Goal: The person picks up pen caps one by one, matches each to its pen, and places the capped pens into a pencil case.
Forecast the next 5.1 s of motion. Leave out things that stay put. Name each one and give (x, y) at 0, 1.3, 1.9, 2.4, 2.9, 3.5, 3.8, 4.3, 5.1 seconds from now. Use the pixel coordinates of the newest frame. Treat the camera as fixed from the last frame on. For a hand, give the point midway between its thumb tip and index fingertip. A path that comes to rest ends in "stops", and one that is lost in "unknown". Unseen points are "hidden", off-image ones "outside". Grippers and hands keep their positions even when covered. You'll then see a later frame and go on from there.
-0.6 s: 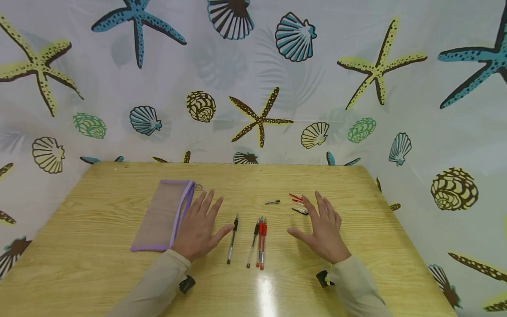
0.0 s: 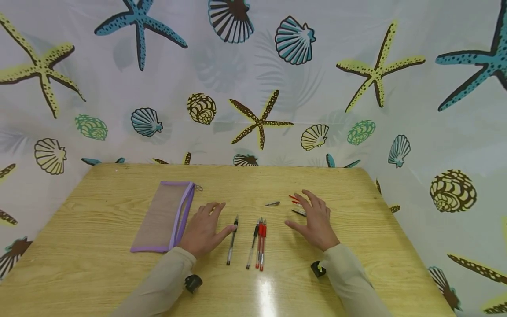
left hand: (233, 212) (238, 223) (238, 226) (239, 228) (237, 227) (238, 223) (238, 220) (239, 220) (242, 218)
right hand: (289, 205) (279, 199) (276, 201) (275, 202) (274, 202) (273, 202) (273, 201) (271, 203) (266, 202)

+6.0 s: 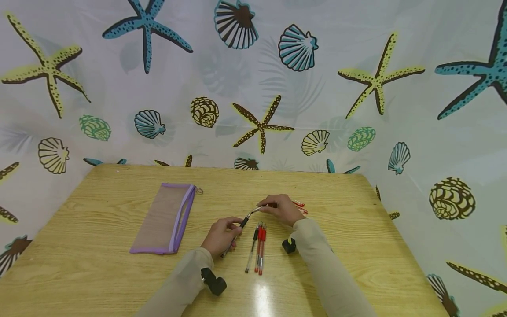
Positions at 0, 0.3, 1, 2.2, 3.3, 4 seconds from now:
clear pen cap with black clip: (257, 210) (255, 211) (251, 215) (251, 215) (250, 220) (249, 219)
right hand: (260, 205) (258, 207) (256, 207) (255, 205) (253, 212) (251, 212)

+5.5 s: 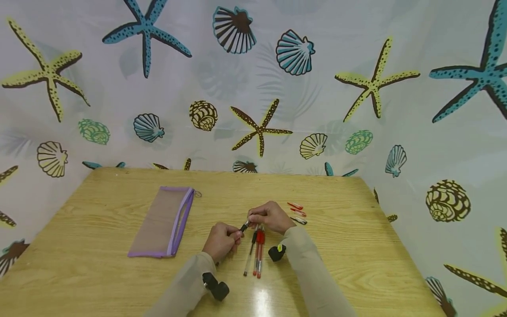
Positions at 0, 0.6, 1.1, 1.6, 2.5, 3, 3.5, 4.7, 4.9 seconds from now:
black gel pen: (237, 239) (233, 230) (232, 228) (232, 228) (234, 236) (231, 239) (227, 237) (233, 233) (233, 233)
clear pen cap with black clip: (248, 223) (246, 218) (244, 218) (244, 220) (245, 218) (240, 215) stops
left hand: (244, 231) (243, 224) (241, 223) (241, 224) (243, 227) (240, 226) (235, 224) (230, 221) (230, 221)
right hand: (249, 216) (251, 211) (249, 210) (248, 214) (248, 210) (251, 207) (260, 205) (286, 206) (287, 206)

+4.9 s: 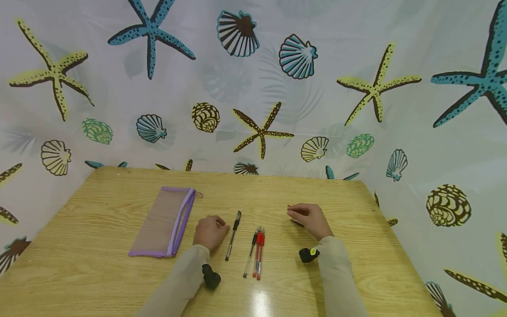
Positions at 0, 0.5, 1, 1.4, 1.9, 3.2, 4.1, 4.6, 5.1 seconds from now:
black gel pen: (251, 252) (251, 252) (251, 252) (251, 252) (251, 252) (251, 251) (249, 248) (249, 245) (247, 242)
left hand: (231, 222) (231, 222) (237, 220) (247, 227) (255, 235) (254, 243) (254, 237) (255, 233) (254, 231)
right hand: (287, 208) (292, 208) (297, 210) (301, 211) (303, 213) (301, 217) stops

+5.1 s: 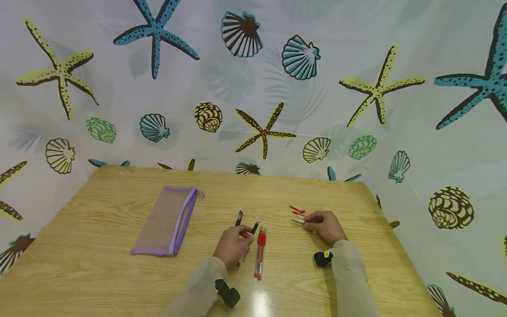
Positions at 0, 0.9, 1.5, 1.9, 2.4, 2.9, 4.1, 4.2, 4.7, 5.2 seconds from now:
clear pen cap with black clip: (299, 221) (292, 221) (284, 218) (276, 218) (271, 217) (268, 217) (261, 222) (261, 222) (258, 224) (257, 225)
right hand: (303, 219) (296, 214) (289, 211) (282, 210) (277, 208) (274, 206) (264, 210) (264, 209) (262, 211) (260, 212)

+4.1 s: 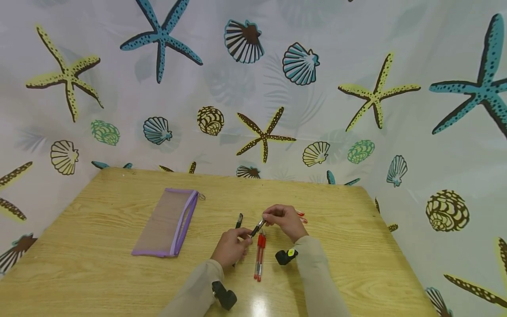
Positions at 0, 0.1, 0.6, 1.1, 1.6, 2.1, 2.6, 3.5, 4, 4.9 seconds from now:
clear pen cap with black clip: (261, 224) (261, 224) (258, 226) (258, 226) (258, 226) (257, 225) (255, 222) (249, 222) stops
right hand: (264, 212) (264, 212) (262, 213) (260, 214) (261, 214) (260, 212) (257, 209) (250, 211) stops

